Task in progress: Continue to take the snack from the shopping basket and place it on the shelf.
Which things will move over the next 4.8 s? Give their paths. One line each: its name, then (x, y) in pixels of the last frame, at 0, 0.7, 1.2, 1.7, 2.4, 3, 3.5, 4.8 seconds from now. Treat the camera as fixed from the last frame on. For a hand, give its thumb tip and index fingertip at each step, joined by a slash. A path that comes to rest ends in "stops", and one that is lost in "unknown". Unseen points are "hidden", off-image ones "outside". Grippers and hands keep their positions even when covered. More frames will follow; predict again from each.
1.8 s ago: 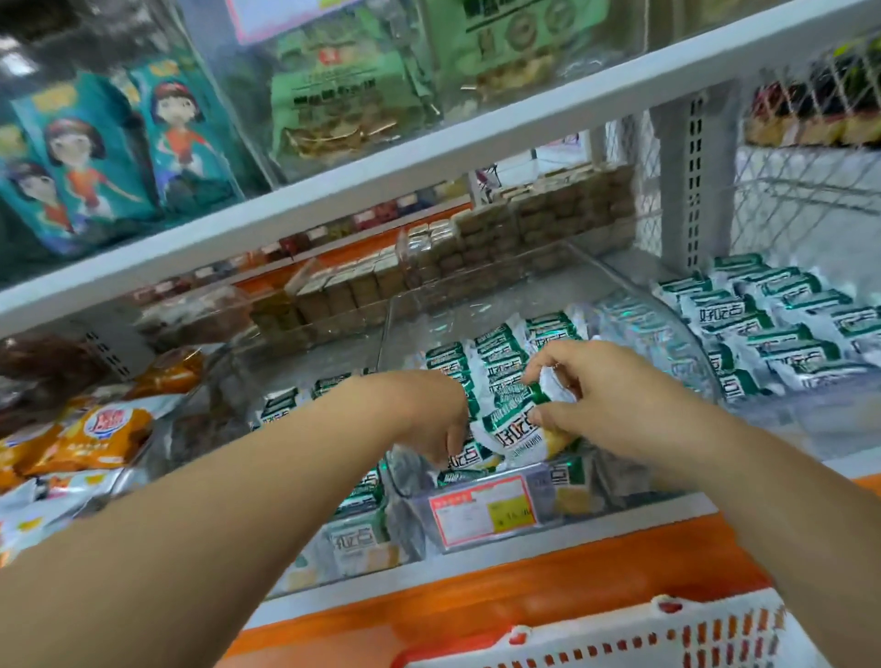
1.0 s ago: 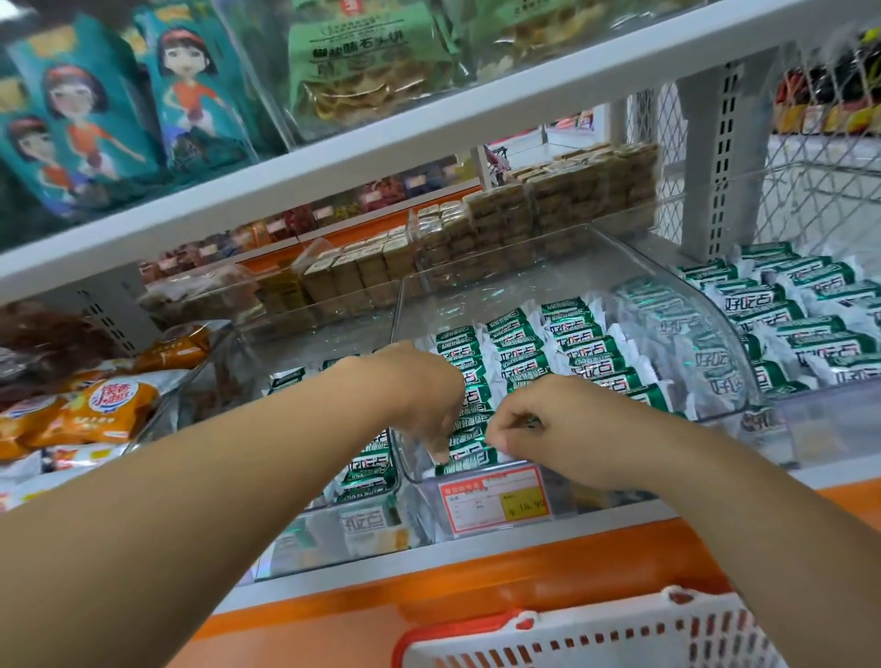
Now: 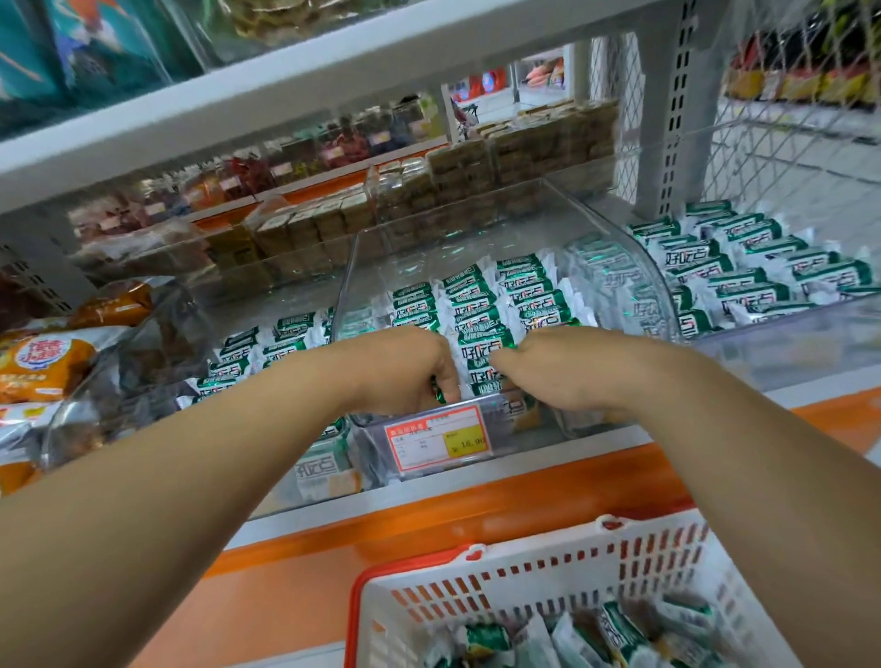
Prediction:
green and white snack packet: (493, 387) (505, 404) (505, 404) (505, 404) (505, 404) hidden hidden hidden
green and white snack packet: hidden outside outside outside (508, 351) (541, 394) (513, 406) (517, 419)
left hand: (440, 400)/(461, 398) (391, 663)/(408, 636) outside (454, 663)/(471, 621) (489, 343)/(486, 311) (522, 355)/(530, 359) (486, 372)/(498, 377) (440, 623)/(464, 608)
right hand: (510, 340)/(524, 377) (558, 620)/(555, 616) outside (510, 652)/(497, 611) (614, 411)/(609, 332) (617, 403)/(600, 345) (610, 409)/(596, 352) outside

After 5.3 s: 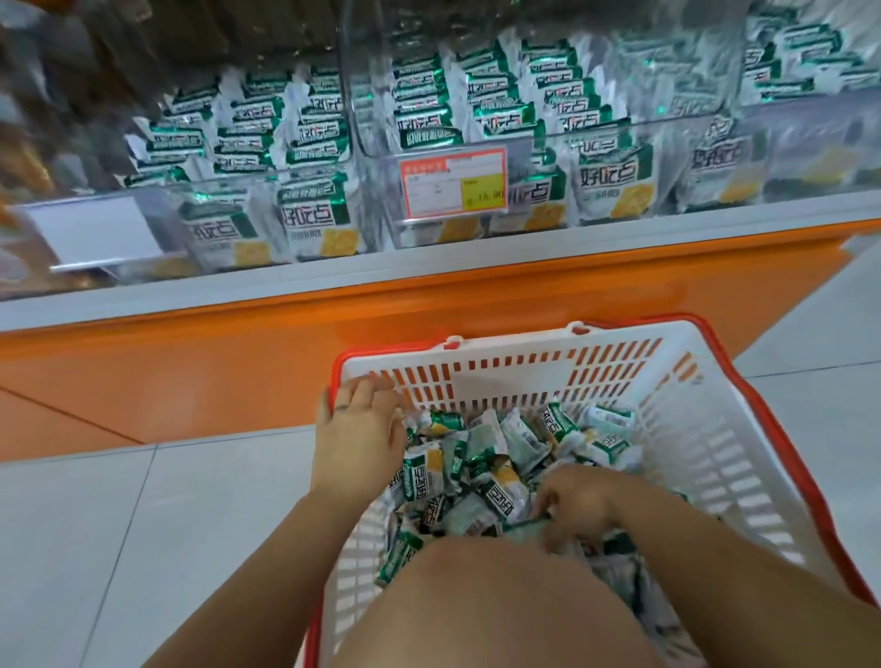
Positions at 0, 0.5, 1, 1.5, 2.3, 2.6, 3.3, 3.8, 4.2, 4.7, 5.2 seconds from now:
green and white snack packet: (530, 530) (650, 356) (751, 129) (696, 52) (665, 138) (661, 144) (666, 143) (647, 165) (630, 173) stops
left hand: (392, 423)/(404, 409) (526, 305)/(545, 319) (638, 171)/(654, 96) (650, 43)/(651, 25) (630, 130)/(631, 125) (639, 122)/(632, 137) (643, 130)/(633, 133) (637, 162)/(633, 144) (631, 164)/(622, 129) (659, 89)/(690, 76) (514, 330)/(530, 303)
right hand: (533, 539)/(526, 512) (618, 355)/(629, 328) (708, 143)/(746, 88) (844, 73)/(858, 18) (808, 94)/(806, 59) (808, 97)/(807, 61) (797, 97)/(801, 61) (740, 146)/(742, 79) (737, 149)/(737, 86) (722, 219)/(692, 204) (690, 536)/(690, 526)

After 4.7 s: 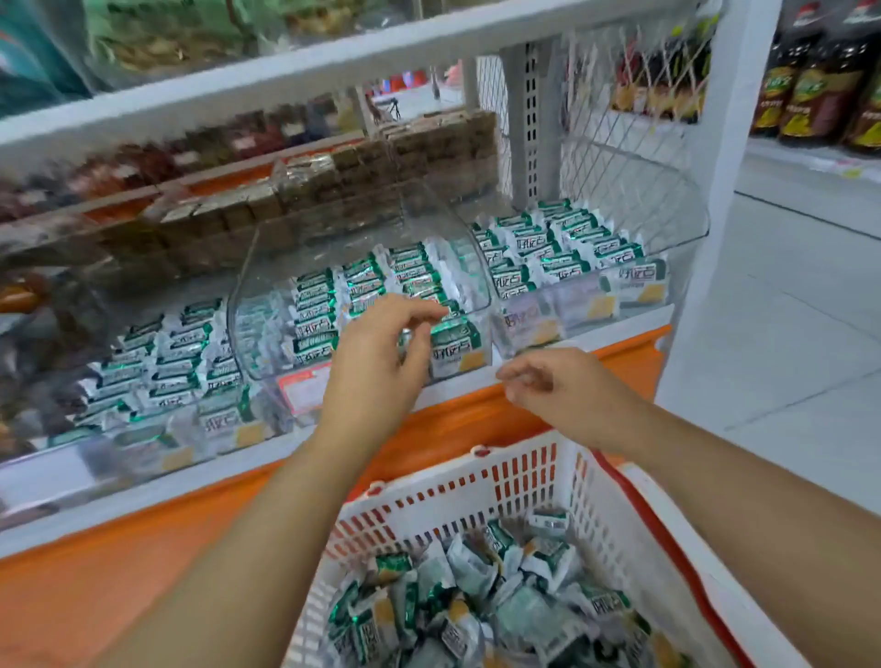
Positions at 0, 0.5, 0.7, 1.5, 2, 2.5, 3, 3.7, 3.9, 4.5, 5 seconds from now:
green and white snack packet: hidden outside outside (535, 276) (530, 284) (516, 287) (522, 290) (531, 327) stops
green and white snack packet: hidden hidden hidden hidden hidden hidden hidden hidden (601, 592) (599, 615) (565, 521)
left hand: (423, 321)/(441, 310) (412, 476)/(423, 449) (422, 486)/(432, 458) (520, 282)/(512, 245) (519, 273)/(515, 278) (515, 280)/(509, 299) (515, 283)/(516, 307) (487, 307)/(506, 296) (467, 429)/(484, 421) (447, 544)/(448, 495) (488, 418)/(506, 401)
right hand: (503, 380)/(488, 370) (616, 643)/(614, 632) (668, 664)/(637, 643) (539, 281)/(515, 242) (541, 271)/(518, 262) (531, 281)/(524, 290) (532, 278)/(533, 307) (544, 287)/(539, 292) (555, 426)/(547, 432) (621, 609)/(595, 595) (569, 525)/(569, 510)

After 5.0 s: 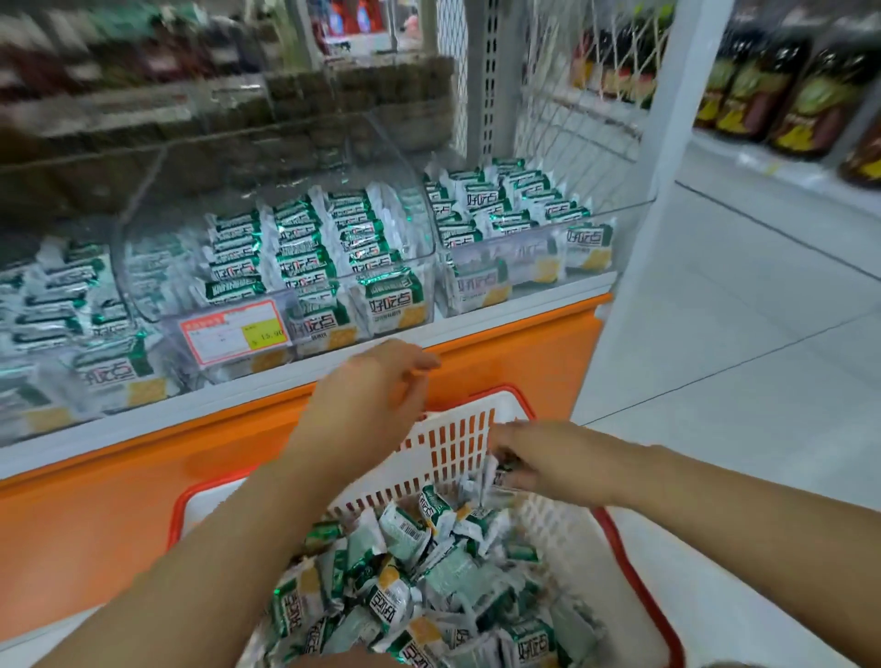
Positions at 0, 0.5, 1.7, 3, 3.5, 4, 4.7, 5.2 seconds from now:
green and white snack packet: (498, 475) (550, 176) (516, 221) (537, 263) stops
green and white snack packet: hidden hidden hidden (481, 494) (475, 515) (476, 505) (600, 123) (626, 179)
left hand: (426, 369)/(446, 352) (452, 274)/(445, 208) (446, 313)/(443, 242) (424, 337)/(448, 306) (384, 466)/(391, 415) (439, 475)/(452, 442) (564, 140)/(552, 110) (594, 192)/(590, 195)
right hand: (501, 479)/(503, 465) (547, 178)/(548, 159) (519, 213)/(525, 230) (558, 277)/(541, 270) (511, 567)/(475, 540) (482, 491)/(469, 469) (675, 243)/(683, 226) (705, 232)/(694, 238)

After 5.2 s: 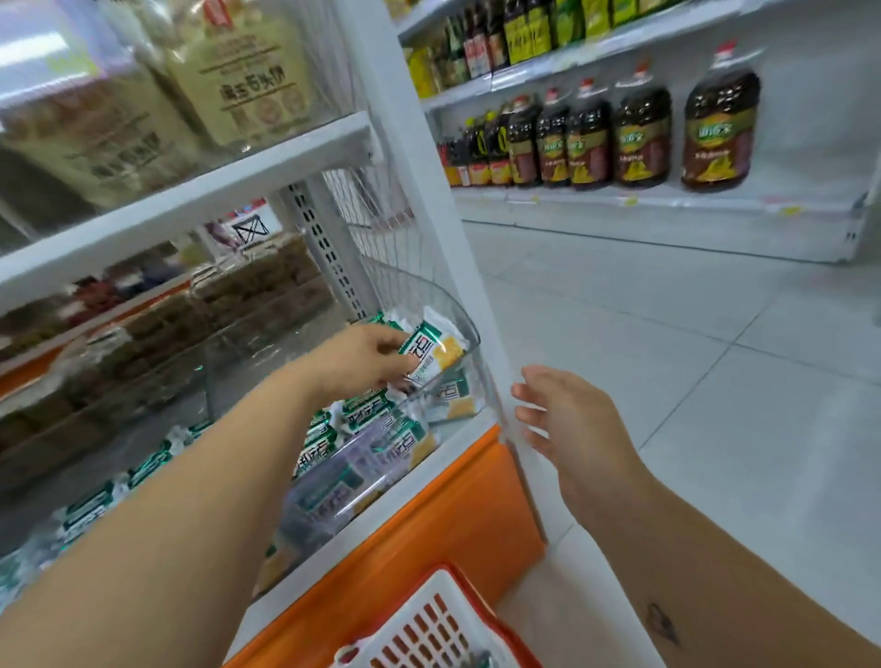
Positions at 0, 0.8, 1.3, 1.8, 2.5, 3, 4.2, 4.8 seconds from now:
green and white snack packet: (432, 350) (442, 386) (446, 394) stops
green and white snack packet: hidden hidden hidden hidden outside outside (135, 526) (250, 351)
left hand: (418, 361)/(420, 361) (427, 394)/(408, 383) (452, 381)/(423, 389) (443, 369)/(440, 375) outside outside (110, 526)/(91, 500) (221, 377)/(206, 351)
right hand: (522, 378)/(510, 393) (476, 413)/(465, 375) (457, 388)/(450, 389) (474, 402)/(453, 384) outside outside (182, 522)/(163, 461) (257, 347)/(254, 319)

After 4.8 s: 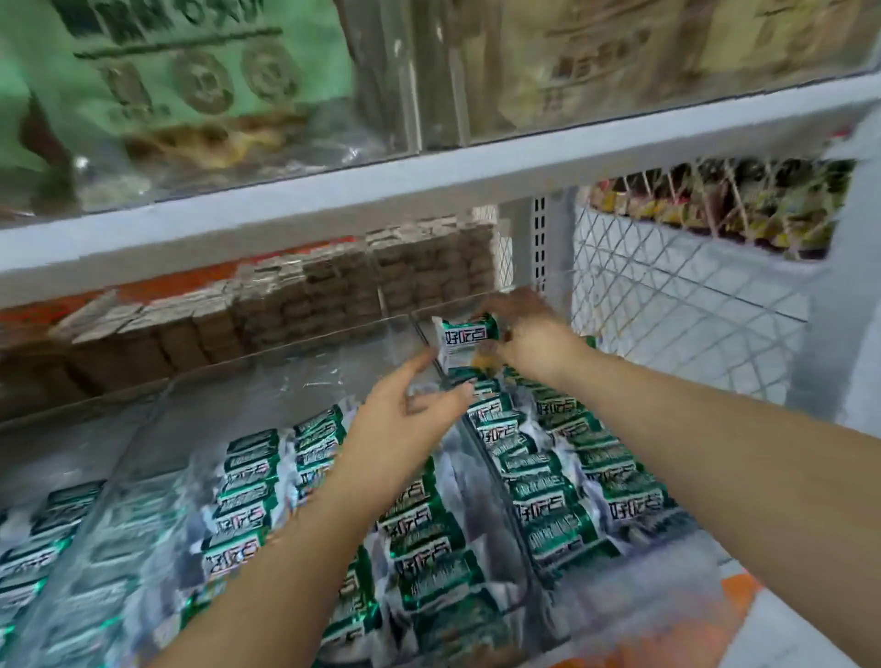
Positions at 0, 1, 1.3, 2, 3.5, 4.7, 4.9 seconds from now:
green and white snack packet: (465, 343) (474, 368) stops
green and white snack packet: hidden hidden outside outside (527, 327) (531, 386) (531, 386)
left hand: (475, 376)/(443, 334) outside outside outside (472, 406)/(466, 362) outside outside
right hand: (473, 341)/(472, 307) (591, 657)/(570, 650) outside outside (545, 321)/(543, 301) outside outside

